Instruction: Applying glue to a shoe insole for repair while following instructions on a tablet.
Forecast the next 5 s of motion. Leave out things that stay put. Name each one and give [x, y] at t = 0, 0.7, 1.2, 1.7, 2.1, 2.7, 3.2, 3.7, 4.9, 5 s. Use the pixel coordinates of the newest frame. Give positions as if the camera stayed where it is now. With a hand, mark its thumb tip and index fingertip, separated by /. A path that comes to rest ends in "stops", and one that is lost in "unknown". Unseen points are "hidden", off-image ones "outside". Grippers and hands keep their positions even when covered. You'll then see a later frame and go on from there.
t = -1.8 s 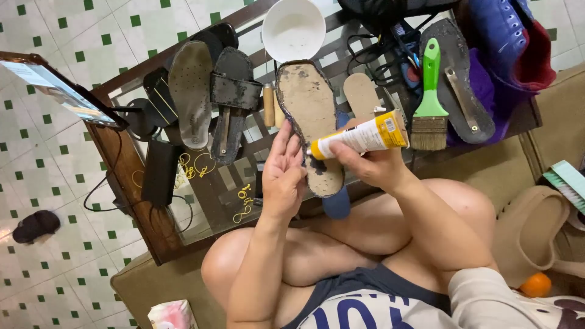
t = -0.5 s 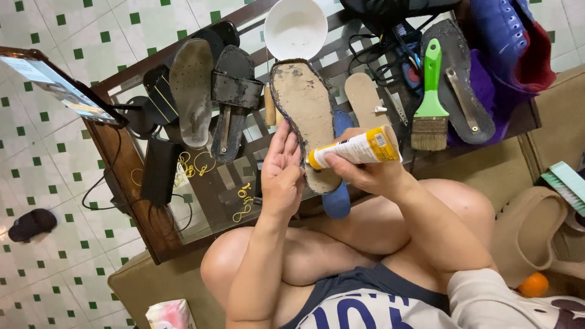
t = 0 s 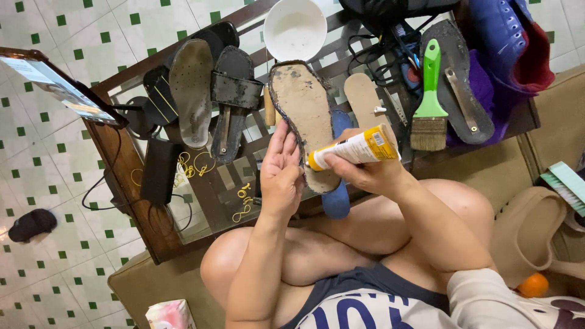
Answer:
worn beige insole with black edging: [306, 122] [306, 122] [305, 122] [304, 122] [302, 121] [301, 120] [298, 120] [295, 119] stops
yellow and white glue tube: [354, 149] [352, 149] [354, 150] [351, 154] [350, 154] [350, 153] [349, 157] [346, 163] stops
left hand: [298, 172]/[280, 125] [297, 172]/[279, 124] [297, 172]/[279, 122] [296, 172]/[277, 121] [295, 173]/[277, 123] [294, 172]/[275, 123] [292, 171]/[271, 124] [289, 168]/[268, 125] stops
right hand: [328, 162]/[335, 144] [327, 161]/[332, 147] [328, 163]/[332, 151] [328, 166]/[330, 156] [327, 169]/[330, 155] [326, 165]/[330, 154] [328, 167]/[333, 165] [324, 168]/[331, 173] [321, 169]/[324, 167] [320, 164]/[326, 172]

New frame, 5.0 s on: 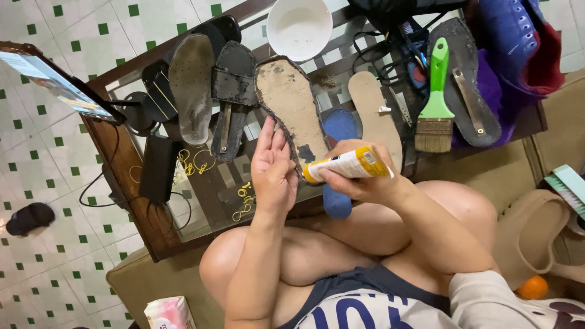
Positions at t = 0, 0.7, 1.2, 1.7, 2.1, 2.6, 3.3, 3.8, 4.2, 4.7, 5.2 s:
worn beige insole with black edging: [293, 116] [287, 110] [296, 110] [280, 110] [276, 110] [275, 110] [271, 118] [296, 136] [301, 142] [279, 140] [239, 157]
yellow and white glue tube: [346, 164] [347, 158] [349, 154] [349, 162] [342, 165] [341, 166] [359, 118] [347, 122] [343, 127] [350, 125] [346, 130]
left hand: [289, 166]/[267, 123] [290, 163]/[264, 120] [293, 165]/[270, 121] [287, 163]/[258, 118] [284, 163]/[254, 121] [283, 164]/[253, 122] [293, 169]/[259, 138] [294, 165]/[290, 132] [292, 146]/[315, 113] [292, 158]/[296, 122] [242, 163]/[242, 118]
right hand: [323, 167]/[329, 175] [322, 163]/[329, 161] [323, 161]/[332, 157] [324, 172]/[331, 164] [319, 174]/[322, 165] [320, 172]/[323, 166] [351, 119]/[338, 120] [341, 130]/[333, 127] [338, 138]/[328, 126] [339, 138]/[325, 127] [334, 140]/[328, 138]

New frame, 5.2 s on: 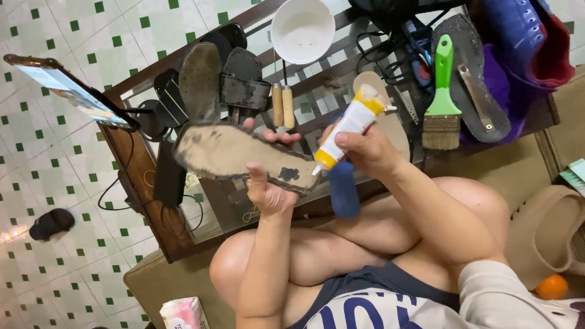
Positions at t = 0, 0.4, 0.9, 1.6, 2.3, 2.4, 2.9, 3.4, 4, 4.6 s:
worn beige insole with black edging: [245, 158] [235, 173] [236, 174] [239, 173] [245, 170] [245, 170] [245, 169] [249, 168] [251, 168] [257, 163]
yellow and white glue tube: [349, 129] [356, 144] [351, 149] [355, 152] [360, 149] [360, 151] [362, 153] [368, 151] stops
left hand: [248, 164]/[247, 120] [226, 166]/[222, 140] [223, 166]/[223, 142] [225, 164]/[224, 142] [233, 159]/[234, 138] [232, 159]/[233, 138] [232, 158]/[233, 136] [236, 154]/[237, 133] [236, 155]/[239, 134] [246, 148]/[255, 128]
right hand: [337, 140]/[331, 137] [334, 157]/[335, 154] [328, 162]/[331, 159] [328, 164]/[335, 164] [332, 158]/[339, 158] [330, 163]/[337, 161] [334, 160]/[339, 160] [339, 158]/[344, 158] [339, 160]/[344, 159] [337, 158]/[340, 156]

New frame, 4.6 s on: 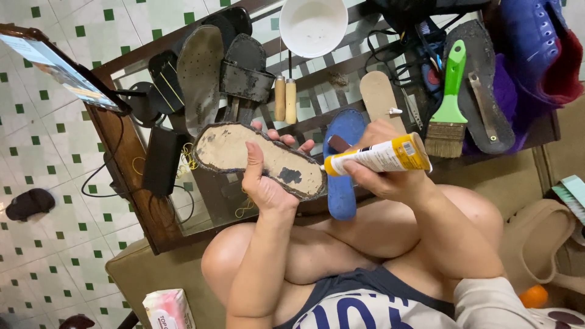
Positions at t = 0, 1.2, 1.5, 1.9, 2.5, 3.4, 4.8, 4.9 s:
worn beige insole with black edging: [259, 160] [267, 151] [266, 151] [264, 150] [264, 151] [281, 148] stops
left hand: [248, 143]/[258, 122] [305, 152]/[286, 122] [307, 148]/[283, 122] [307, 146]/[284, 123] [305, 145]/[281, 123] [296, 141]/[305, 122] [267, 133]/[310, 140] [268, 134]/[309, 140]

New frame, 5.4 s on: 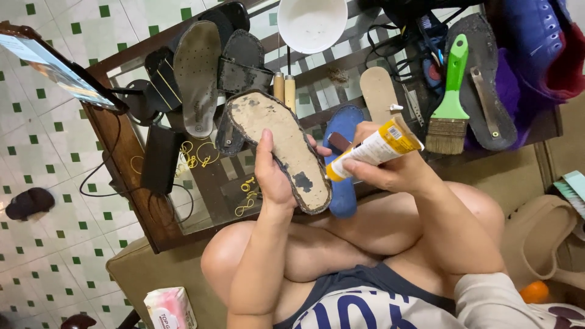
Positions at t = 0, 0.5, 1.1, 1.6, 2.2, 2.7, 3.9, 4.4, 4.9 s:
worn beige insole with black edging: [282, 146] [291, 146] [292, 145] [294, 146] [301, 146] stops
yellow and white glue tube: [374, 149] [380, 139] [378, 151] [376, 149] [385, 129] [379, 133] [377, 137] [379, 136] [378, 141]
left hand: [266, 131]/[310, 138] [274, 133]/[323, 142] [281, 134]/[322, 141] [283, 137]/[329, 150] [288, 133]/[331, 148] [289, 132]/[330, 144] stops
right hand: [346, 162]/[351, 161] [353, 149]/[357, 150] [347, 159]/[350, 157] [347, 160]/[350, 158] [359, 142]/[366, 142] [352, 147]/[355, 144] [350, 149]/[356, 149] [351, 146]/[356, 146] [350, 152]/[355, 153]

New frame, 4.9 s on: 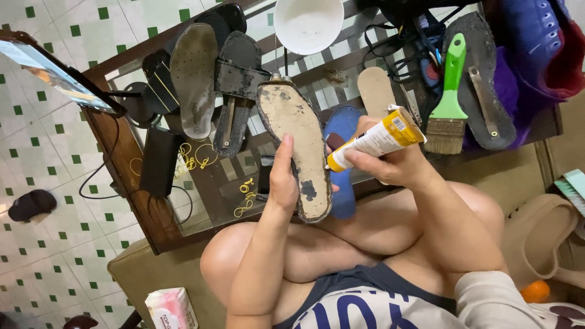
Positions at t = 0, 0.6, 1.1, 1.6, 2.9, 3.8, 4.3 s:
yellow and white glue tube: [376, 141] [379, 136] [377, 137] [382, 134] [379, 133] [381, 131] [385, 123]
left hand: [289, 134]/[330, 143] [288, 137]/[329, 144] [289, 138]/[329, 145] [289, 138]/[332, 144] [292, 137]/[334, 143] [294, 138]/[334, 150] [295, 142]/[333, 164]
right hand: [348, 153]/[353, 153] [349, 145]/[356, 145] [349, 147]/[353, 148] [353, 147]/[357, 145] [351, 143]/[355, 139] [351, 142]/[357, 132] [358, 133]/[363, 127]

